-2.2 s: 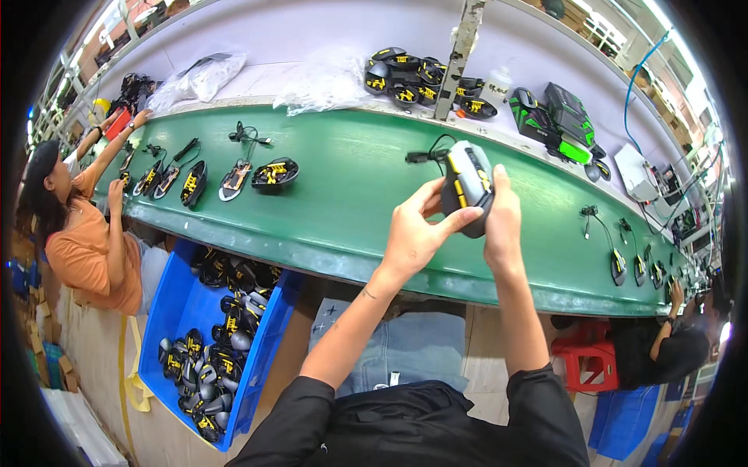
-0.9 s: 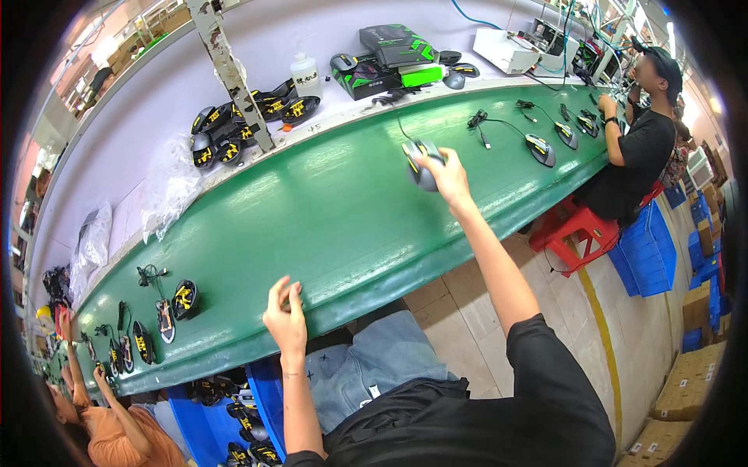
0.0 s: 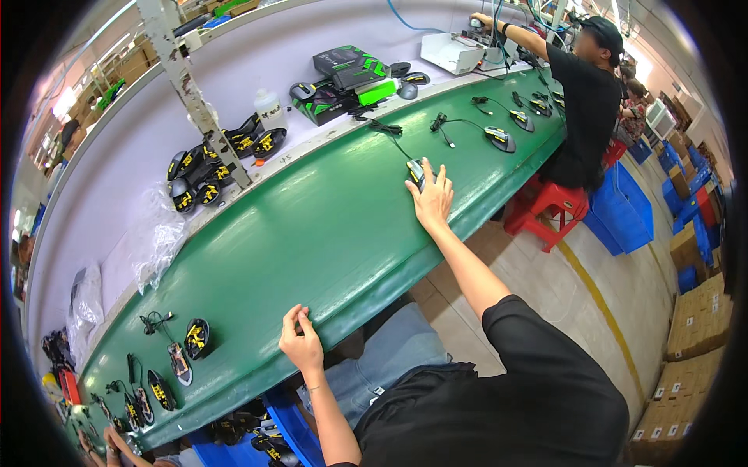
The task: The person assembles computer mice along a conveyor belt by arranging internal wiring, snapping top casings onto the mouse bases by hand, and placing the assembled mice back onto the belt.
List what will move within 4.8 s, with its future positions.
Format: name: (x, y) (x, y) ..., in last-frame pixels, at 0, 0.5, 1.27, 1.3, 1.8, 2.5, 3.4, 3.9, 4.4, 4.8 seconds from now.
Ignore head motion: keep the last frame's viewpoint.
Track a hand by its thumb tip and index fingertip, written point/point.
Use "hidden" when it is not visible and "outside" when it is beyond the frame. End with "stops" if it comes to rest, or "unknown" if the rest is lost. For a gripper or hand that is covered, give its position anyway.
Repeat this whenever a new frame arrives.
wired mouse base with circuit board: (180, 363) (180, 363) (180, 363) (180, 363) (180, 363) (188, 354) (266, 365) (266, 361) (260, 367) (262, 370)
left hand: (299, 312)/(299, 306) (298, 311)/(299, 305) (302, 313)/(300, 307) (304, 311)/(302, 305) (310, 311)/(307, 305) (205, 351)/(182, 354) (272, 353)/(281, 335) (273, 361)/(282, 339) (277, 359)/(274, 343) (285, 356)/(279, 345)
right hand: (408, 185)/(432, 160) (394, 198)/(401, 180) (349, 281)/(349, 260) (352, 279)/(352, 258) (358, 273)/(357, 253) (239, 328)/(212, 302) (311, 322)/(311, 312) (302, 339)/(304, 324) (315, 360)/(306, 356) (320, 363)/(307, 362)

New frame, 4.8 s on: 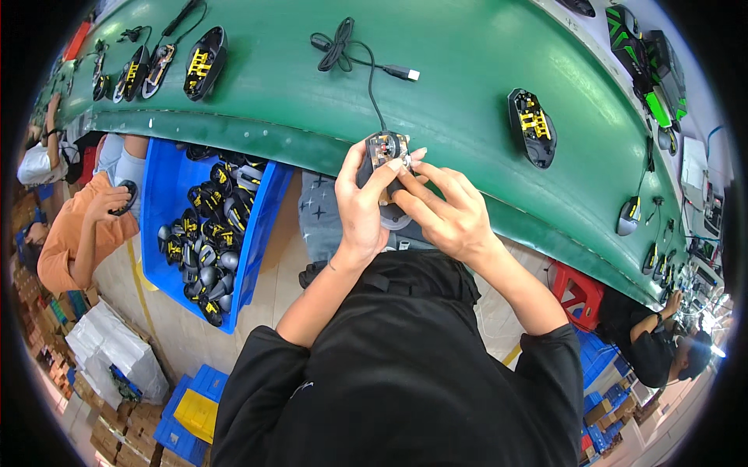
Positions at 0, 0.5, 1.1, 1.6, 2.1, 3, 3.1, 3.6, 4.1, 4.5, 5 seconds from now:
wired mouse base with circuit board: (389, 177) (392, 175) (397, 170) (403, 166) (394, 162) (395, 174) (396, 179) (412, 187) (415, 185) (425, 183) (439, 187)
grey, black and yellow mouse top casing: (533, 127) (533, 127) (524, 137) (526, 131) (418, 164) (406, 168) (398, 172) (408, 200) (415, 198) (428, 177) (444, 180)
left hand: (393, 160)/(397, 140) (400, 158)/(396, 138) (413, 152)/(407, 134) (416, 150)/(397, 116) (394, 151)/(397, 117) (393, 153)/(406, 129) (387, 156)/(399, 135) (416, 203)/(410, 168) (418, 203)/(412, 158) (440, 227)/(412, 137) (438, 216)/(421, 146)
right hand: (411, 204)/(405, 192) (424, 208)/(411, 189) (540, 132)/(546, 120) (513, 120)/(542, 108) (408, 170)/(428, 130) (396, 209)/(411, 149) (420, 203)/(441, 146) (422, 210)/(439, 177) (439, 187)/(447, 161) (481, 147)/(457, 145) (485, 173)/(473, 151)

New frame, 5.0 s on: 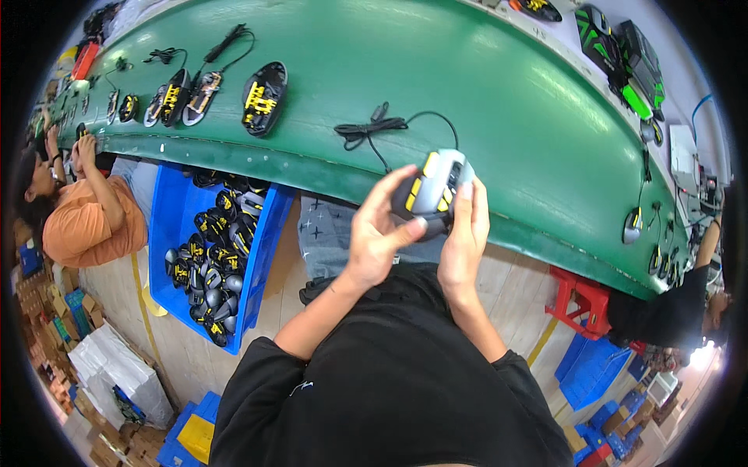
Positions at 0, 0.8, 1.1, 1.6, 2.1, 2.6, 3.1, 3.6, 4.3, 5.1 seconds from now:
wired mouse base with circuit board: (430, 198) (593, 215) (594, 210) (611, 231) stops
grey, black and yellow mouse top casing: (434, 191) (593, 211) (594, 208) (611, 229) stops
wired mouse base with circuit board: (202, 97) (202, 97) (219, 88) (259, 98) (327, 147) (371, 182) (372, 188) (376, 201) (373, 216) (372, 190)
grey, black and yellow mouse top casing: (264, 99) (264, 99) (264, 99) (292, 102) (510, 148) (530, 152) stops
left hand: (431, 225)/(413, 165) (239, 128)/(236, 118) (228, 97)/(211, 83) (268, 105)/(247, 90) (353, 135)/(341, 119) (389, 181)/(376, 140) (396, 184)/(383, 145) (399, 197)/(387, 149) (359, 167)/(400, 176) (355, 149)/(389, 148)
right hand: (471, 184)/(460, 168) (617, 197)/(608, 203) (619, 187)/(623, 186) (320, 86)/(339, 67) (519, 155)/(533, 150) (397, 160)/(398, 153) (400, 174)/(417, 189) (393, 142)/(398, 139) (396, 164)/(396, 162) (405, 157)/(408, 150)

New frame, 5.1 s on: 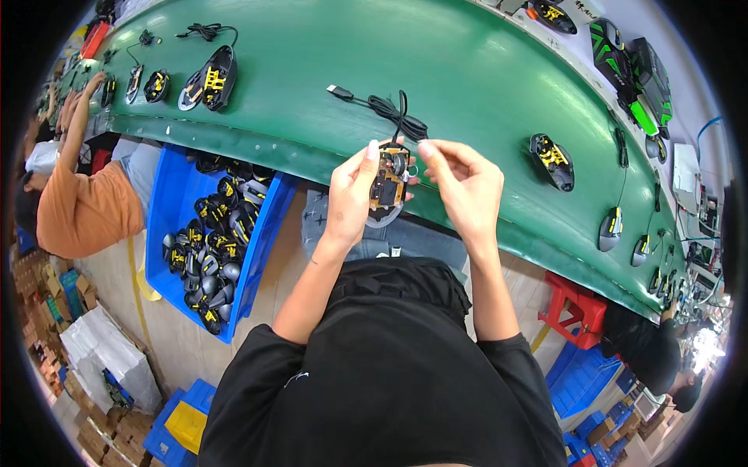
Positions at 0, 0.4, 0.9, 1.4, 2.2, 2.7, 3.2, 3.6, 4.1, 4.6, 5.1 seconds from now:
wired mouse base with circuit board: (388, 182) (388, 179) (392, 199) (391, 190) (374, 182) (388, 179) (392, 184) (390, 193) (392, 189) (393, 188) (401, 210)
grey, black and yellow mouse top casing: (552, 161) (552, 161) (552, 161) (552, 161) (535, 160) (425, 178) (387, 191) (377, 199) (373, 194) (374, 195) (374, 213)
left hand: (371, 141)/(403, 143) (363, 138)/(397, 132) (382, 164)/(402, 149) (402, 170)/(398, 146) (388, 163)/(385, 141) (379, 150)/(398, 128) (373, 162)/(395, 124) (363, 144)/(393, 118) (360, 156)/(393, 119) (404, 173)/(395, 130) (407, 209)/(406, 166)
right hand: (419, 153)/(421, 147) (410, 175)/(418, 176) (415, 213)/(419, 209) (425, 235)/(416, 223) (547, 140)/(560, 136) (401, 169)/(421, 133) (387, 186)/(403, 144) (389, 193)/(400, 145) (390, 194)/(404, 149) (391, 214)/(405, 155) (408, 238)/(424, 177)

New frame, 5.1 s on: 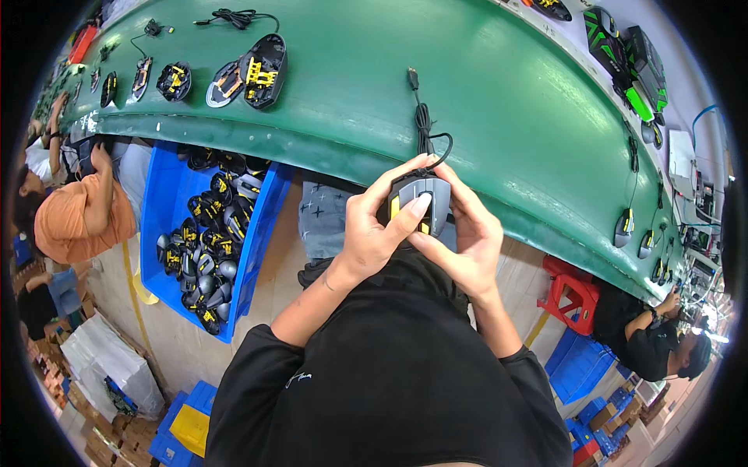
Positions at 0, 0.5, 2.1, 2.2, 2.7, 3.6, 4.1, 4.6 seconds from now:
wired mouse base with circuit board: (417, 201) (416, 236) (421, 231) (420, 235) (427, 236) (387, 181) (411, 179) (401, 174)
grey, black and yellow mouse top casing: (418, 207) (417, 244) (424, 237) (424, 240) (431, 241) (415, 177) (429, 176) (412, 166)
left hand: (425, 200)/(422, 155) (430, 251)/(431, 214) (432, 234)/(427, 208) (436, 241)/(431, 212) (432, 233)/(427, 209) (348, 156)/(386, 129) (398, 160)/(406, 127) (402, 188)/(392, 124)
right hand: (426, 231)/(441, 167) (445, 216)/(439, 206) (451, 228)/(450, 208) (448, 222)/(446, 203) (447, 215)/(437, 206) (392, 188)/(420, 152) (399, 197)/(429, 148) (394, 198)/(430, 144)

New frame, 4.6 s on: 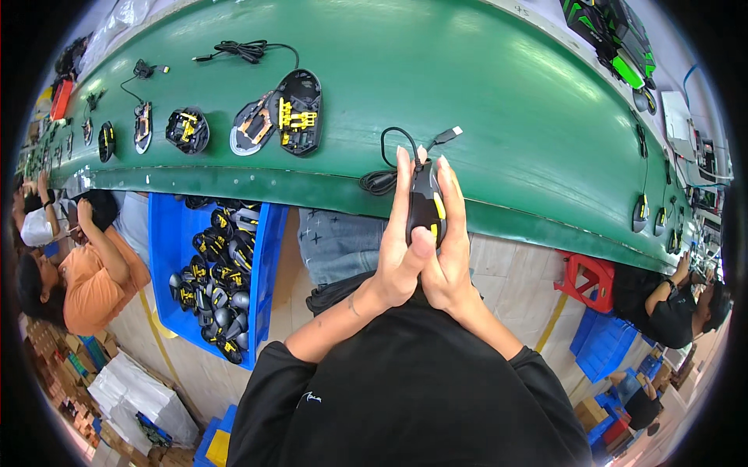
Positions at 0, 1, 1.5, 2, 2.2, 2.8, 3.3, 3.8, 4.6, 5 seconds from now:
wired mouse base with circuit board: (416, 208) (395, 228) (397, 230) (378, 246) (373, 243) (370, 246) (349, 232) (334, 232) (315, 228) (532, 125)
grey, black and yellow mouse top casing: (429, 207) (395, 239) (396, 240) (378, 254) (373, 250) (370, 255) (349, 242) (333, 242) (314, 237) (535, 118)
left hand: (423, 233)/(399, 152) (392, 242)/(396, 204) (404, 248)/(394, 212) (406, 258)/(389, 227) (402, 255)/(386, 224) (396, 259)/(381, 228) (346, 242)/(353, 210) (327, 241)/(339, 205) (288, 222)/(305, 197) (287, 238)/(307, 197)
right hand: (411, 231)/(441, 171) (406, 257)/(427, 211) (419, 240)/(424, 212) (405, 240)/(402, 228) (402, 235)/(397, 222) (395, 220)/(397, 210) (363, 247)/(372, 213) (340, 252)/(362, 213) (329, 271)/(353, 224) (549, 143)/(553, 127)

